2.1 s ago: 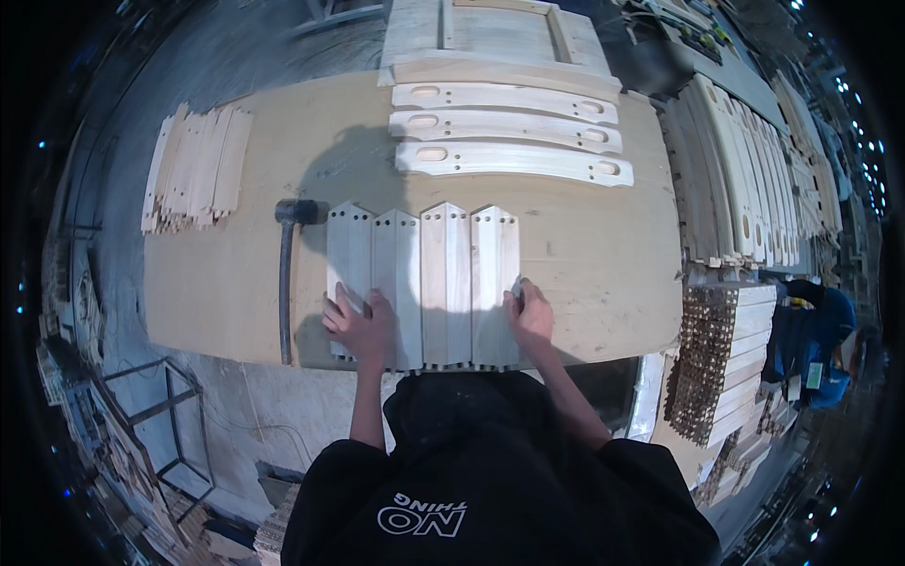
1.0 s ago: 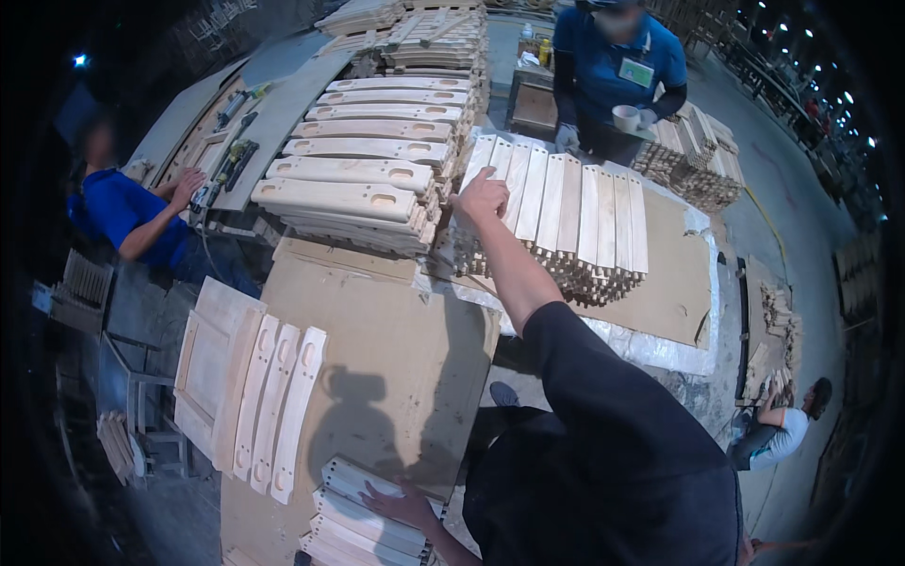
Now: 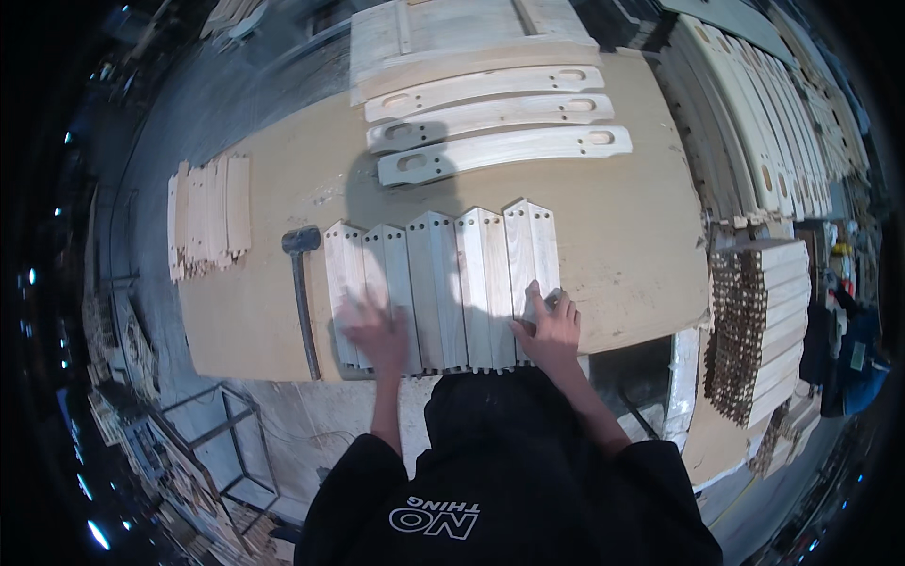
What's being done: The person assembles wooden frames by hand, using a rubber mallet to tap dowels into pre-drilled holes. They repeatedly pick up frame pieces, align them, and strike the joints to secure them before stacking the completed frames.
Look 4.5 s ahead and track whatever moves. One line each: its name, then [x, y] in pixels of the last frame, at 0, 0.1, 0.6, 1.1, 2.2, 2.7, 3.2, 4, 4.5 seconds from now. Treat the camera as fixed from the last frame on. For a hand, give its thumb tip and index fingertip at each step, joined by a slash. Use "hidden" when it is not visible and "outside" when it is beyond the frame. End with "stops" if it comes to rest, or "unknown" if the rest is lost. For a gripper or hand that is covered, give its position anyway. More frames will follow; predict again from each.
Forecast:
rubber mallet: [300, 276] [300, 276] [295, 269] [268, 244] [622, 328] [625, 323] [617, 331] [300, 235] [259, 253]
doweled wooden crossbar: [239, 205] [239, 205] [239, 205] [239, 205] [253, 285] [264, 214] [290, 207] [321, 206] [329, 209]
left hand: [401, 308]/[362, 290] [342, 317]/[306, 317] [350, 337]/[357, 340] [350, 351]/[345, 342] [227, 274]/[215, 267] [264, 192]/[263, 200] [307, 192]/[301, 199] [341, 203]/[323, 191] [346, 216]/[318, 203]
right hand: [519, 325]/[536, 283] [525, 322]/[544, 284] [322, 277]/[329, 273] [314, 253]/[321, 272] [625, 337]/[627, 351] [631, 334]/[629, 351] [624, 337]/[621, 350] [377, 264]/[402, 282] [322, 276]/[357, 283]

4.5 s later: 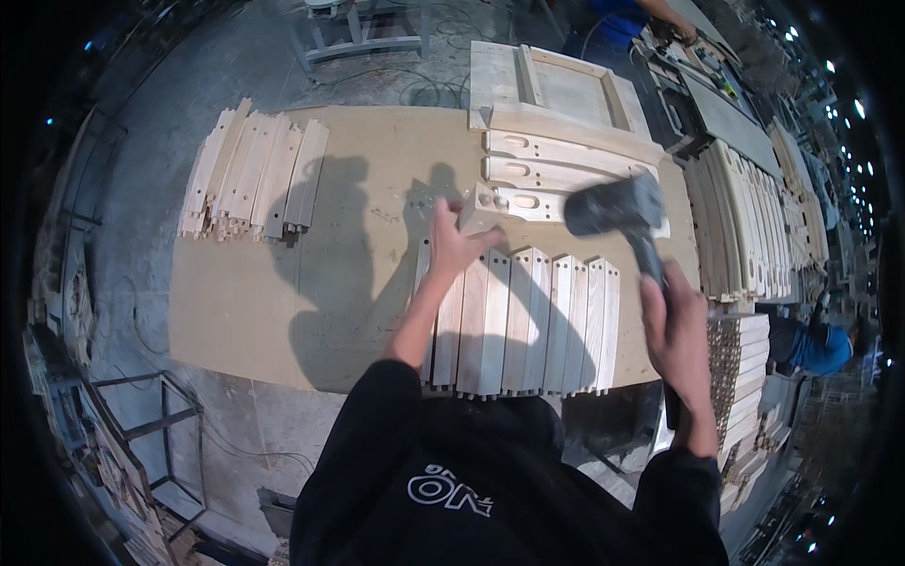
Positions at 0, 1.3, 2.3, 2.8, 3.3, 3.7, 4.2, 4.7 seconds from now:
rubber mallet: [639, 243] [631, 324] [596, 208] [623, 275] [586, 280] [544, 295] [576, 323] [583, 346]
doweled wooden crossbar: [478, 215] [425, 192] [409, 181] [390, 95] [413, 123] stops
angled wooden slat with holes: [424, 304] [433, 299] [431, 287] [351, 212] [344, 173] stops
angled wooden slat with holes: [448, 323] [359, 277] [365, 261] [433, 153] [468, 177] stops
doweled wooden crossbar: [307, 175] [307, 175] [307, 175] [307, 175] [307, 175] [311, 163] [396, 266] [406, 288]
left hand: [496, 228]/[460, 205] [445, 202]/[439, 193] [424, 186]/[421, 185] [396, 114]/[390, 99] [345, 121]/[331, 105] [316, 167]/[305, 149] [398, 286]/[390, 261] [396, 310]/[420, 299]
right hand: [645, 277]/[653, 288] [636, 337]/[622, 358] [600, 229]/[616, 249] [628, 284]/[625, 316] [587, 290]/[588, 321] [545, 302]/[548, 327] [576, 332]/[575, 357] [585, 355]/[583, 379]

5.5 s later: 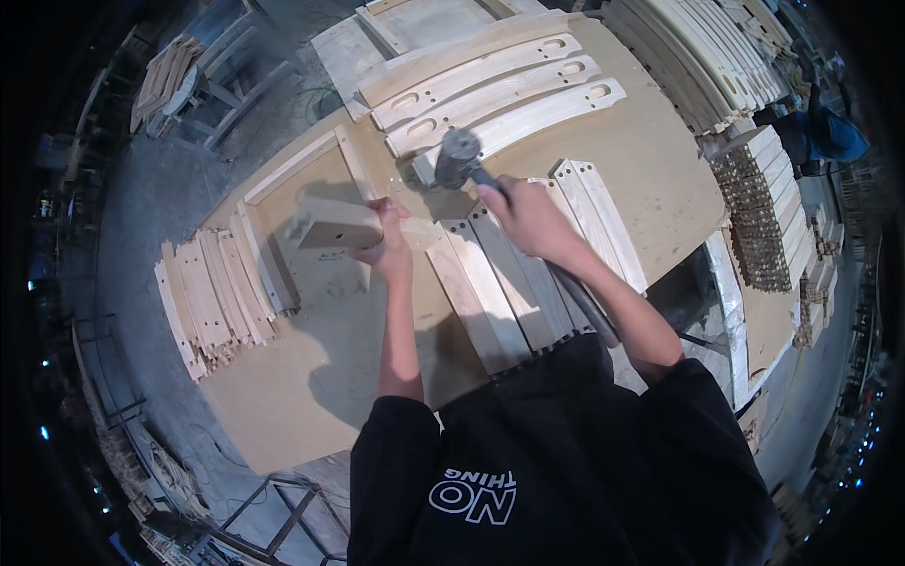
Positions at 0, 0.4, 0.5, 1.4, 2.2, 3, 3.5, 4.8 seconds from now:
rubber mallet: [481, 177] [513, 148] [501, 140] outside [483, 185] [653, 280] [640, 241] [614, 143]
doweled wooden crossbar: [365, 228] [384, 180] [380, 173] [434, 216] [430, 219] [354, 214] [412, 192] [453, 173]
angled wooden slat with holes: [464, 304] [464, 304] [464, 304] [464, 304] [464, 304] [478, 147] [369, 306] [555, 250]
left hand: [387, 204]/[375, 203] [414, 181]/[409, 179] [409, 176]/[405, 175] [454, 209]/[445, 201] [452, 209]/[440, 201] [377, 168]/[393, 145] [405, 169]/[381, 175] [490, 170]/[457, 169]
right hand: [482, 189]/[500, 208] [521, 171]/[541, 195] [515, 168]/[537, 191] [599, 84]/[572, 100] [510, 237]/[546, 214] [660, 296]/[664, 322] [643, 263]/[643, 292] [633, 178]/[658, 186]

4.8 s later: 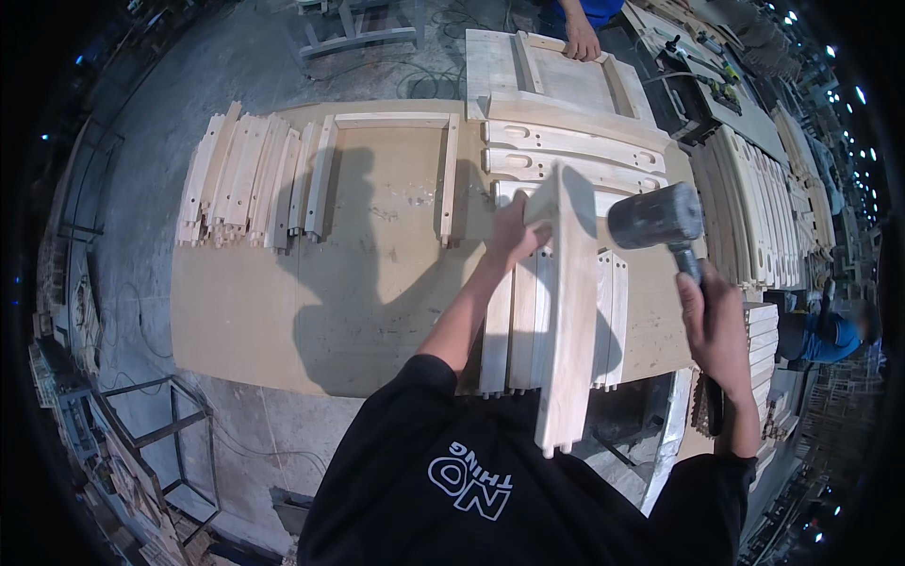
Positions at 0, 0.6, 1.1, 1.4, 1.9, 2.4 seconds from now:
rubber mallet: [679, 249] [688, 285] [654, 261] [662, 220] [607, 226] [654, 267]
doweled wooden crossbar: [540, 209] [370, 111] [396, 120] [479, 237] [491, 234] [397, 119]
angled wooden slat with holes: [570, 311] [437, 189] [452, 205] [442, 329] [448, 337] [471, 209]
angled wooden slat with holes: [496, 325] [281, 180] [289, 186] [337, 245] [408, 324] [285, 176]
left hand: [556, 223]/[531, 208] [354, 93]/[364, 99] [392, 103]/[391, 106] [494, 231]/[486, 230] [499, 241]/[489, 238] [387, 98]/[397, 113]
right hand: [682, 276]/[691, 291] [687, 303]/[680, 327] [656, 277]/[655, 304] [662, 241]/[654, 268] [612, 257]/[627, 262] [658, 289]/[665, 299]

